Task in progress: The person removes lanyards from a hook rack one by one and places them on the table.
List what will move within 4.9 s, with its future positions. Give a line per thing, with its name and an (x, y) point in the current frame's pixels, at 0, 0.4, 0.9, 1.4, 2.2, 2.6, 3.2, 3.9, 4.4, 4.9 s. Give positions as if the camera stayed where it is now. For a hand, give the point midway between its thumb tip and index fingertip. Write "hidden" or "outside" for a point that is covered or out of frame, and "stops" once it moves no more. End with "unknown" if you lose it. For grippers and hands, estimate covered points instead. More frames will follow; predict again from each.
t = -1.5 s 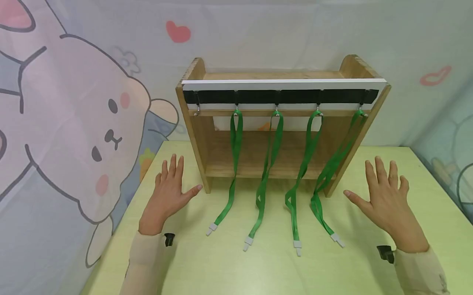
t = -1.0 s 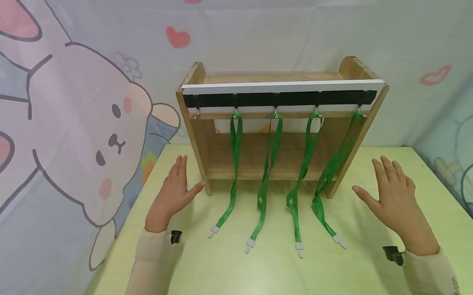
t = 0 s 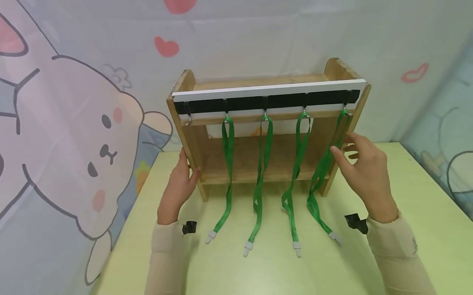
green lanyard with white clip: (319, 175) (319, 175) (318, 174) (322, 175) (341, 183) (341, 192) (337, 210) (325, 223) (319, 225) (317, 227)
right hand: (329, 143) (323, 139) (325, 136) (329, 133) (347, 143) (344, 154) (333, 171) (317, 195) (313, 207) (312, 216)

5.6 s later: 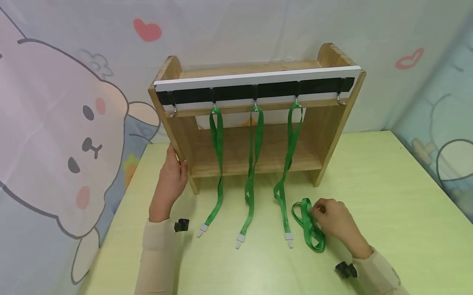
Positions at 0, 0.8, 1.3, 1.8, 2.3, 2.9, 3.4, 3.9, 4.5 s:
green lanyard with white clip: (285, 172) (285, 172) (285, 172) (285, 172) (282, 172) (285, 172) (288, 177) (284, 188) (281, 202)
right hand: (306, 207) (310, 158) (297, 141) (283, 140) (278, 142) (278, 138) (282, 141) (284, 151) (279, 171)

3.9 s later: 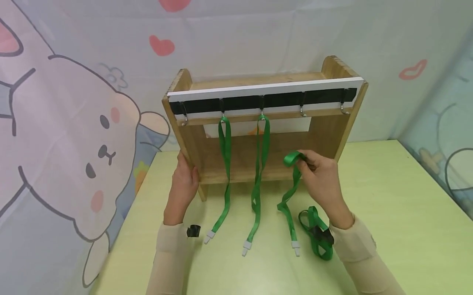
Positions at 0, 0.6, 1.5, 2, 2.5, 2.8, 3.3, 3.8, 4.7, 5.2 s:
green lanyard with white clip: (290, 193) (287, 208) (282, 218) (278, 223) (274, 226) (273, 228) stops
right hand: (290, 157) (285, 178) (274, 200) (274, 213) (274, 221) (275, 218) (279, 214) (276, 193) (257, 155) (252, 153)

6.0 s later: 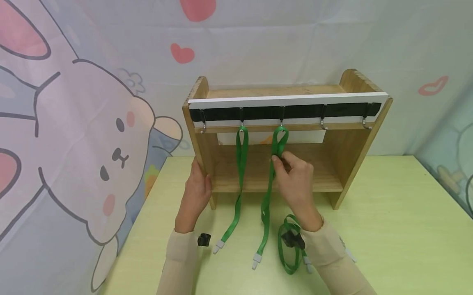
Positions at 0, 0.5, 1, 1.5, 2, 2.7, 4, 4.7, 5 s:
green lanyard with white clip: (268, 196) (266, 198) (263, 205) (261, 212) (261, 217) (253, 225) (249, 237) stops
right hand: (269, 159) (262, 168) (260, 180) (260, 192) (259, 199) (251, 212) (252, 224) stops

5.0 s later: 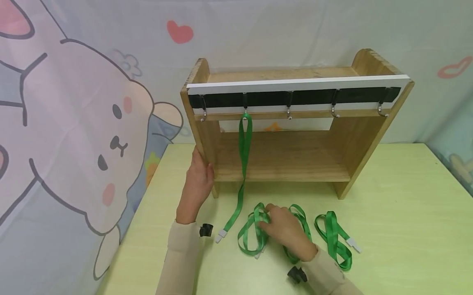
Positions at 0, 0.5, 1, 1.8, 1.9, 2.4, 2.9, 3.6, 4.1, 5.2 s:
green lanyard with white clip: (243, 179) (243, 179) (243, 179) (243, 179) (243, 179) (240, 180) (239, 180) (244, 184) (238, 187) (228, 204)
right hand: (258, 213) (260, 197) (257, 176) (245, 155) (243, 154) (235, 151) (231, 151) (238, 148) (232, 152) (226, 178)

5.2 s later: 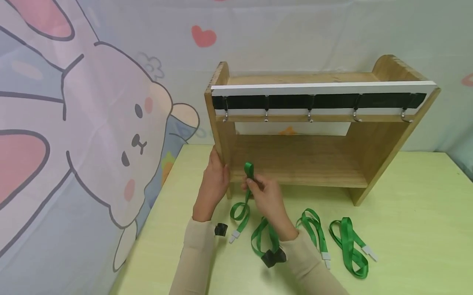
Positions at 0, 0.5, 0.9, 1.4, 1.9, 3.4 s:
green lanyard with white clip: (243, 204) (240, 209) (238, 212) (236, 218) stops
right hand: (243, 179) (240, 189) (238, 198) (238, 205) (239, 206) (250, 186)

